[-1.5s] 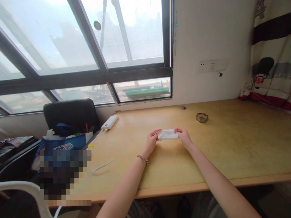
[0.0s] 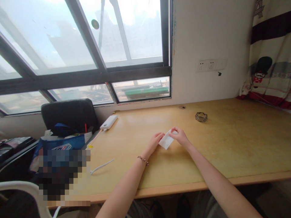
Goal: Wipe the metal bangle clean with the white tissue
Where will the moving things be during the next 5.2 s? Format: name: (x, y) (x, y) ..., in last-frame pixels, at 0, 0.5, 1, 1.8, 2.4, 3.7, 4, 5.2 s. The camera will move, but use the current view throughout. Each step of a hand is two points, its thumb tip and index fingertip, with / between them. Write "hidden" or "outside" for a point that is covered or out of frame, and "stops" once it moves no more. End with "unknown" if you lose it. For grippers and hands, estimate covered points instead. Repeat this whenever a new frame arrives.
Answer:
white tissue: (166, 140) (166, 136) (165, 133) (169, 140) (170, 138) (168, 132) (168, 132) (170, 134)
left hand: (164, 135)/(166, 137) (163, 134)/(165, 137) (163, 134)/(164, 133) (168, 139)/(168, 130) (168, 138)/(172, 139) (162, 135)/(163, 134) (162, 135)/(163, 134) (166, 139)/(169, 136)
right hand: (170, 134)/(172, 133) (174, 129)/(175, 127) (169, 133)/(164, 131) (171, 130)/(166, 129) (172, 129)/(168, 127) (173, 131)/(173, 125) (175, 131)/(174, 126) (174, 133)/(173, 129)

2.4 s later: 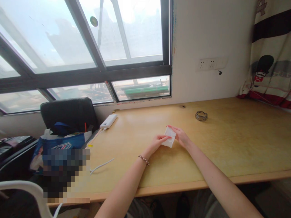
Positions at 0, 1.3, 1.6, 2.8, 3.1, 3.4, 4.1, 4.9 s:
white tissue: (170, 137) (168, 131) (168, 131) (170, 134) (168, 133) (168, 134) (170, 132) (208, 133)
left hand: (168, 138)/(172, 138) (162, 134)/(163, 133) (162, 134)/(162, 133) (166, 138)/(169, 135) (168, 140)/(171, 140) (166, 138)/(168, 141) (166, 140)/(169, 141) (168, 141)/(171, 140)
right hand: (172, 129)/(168, 126) (173, 130)/(173, 124) (174, 130)/(174, 126) (174, 132)/(173, 129) (172, 135)/(169, 135) (172, 135)/(169, 135) (170, 138)/(168, 139) (206, 136)/(205, 134)

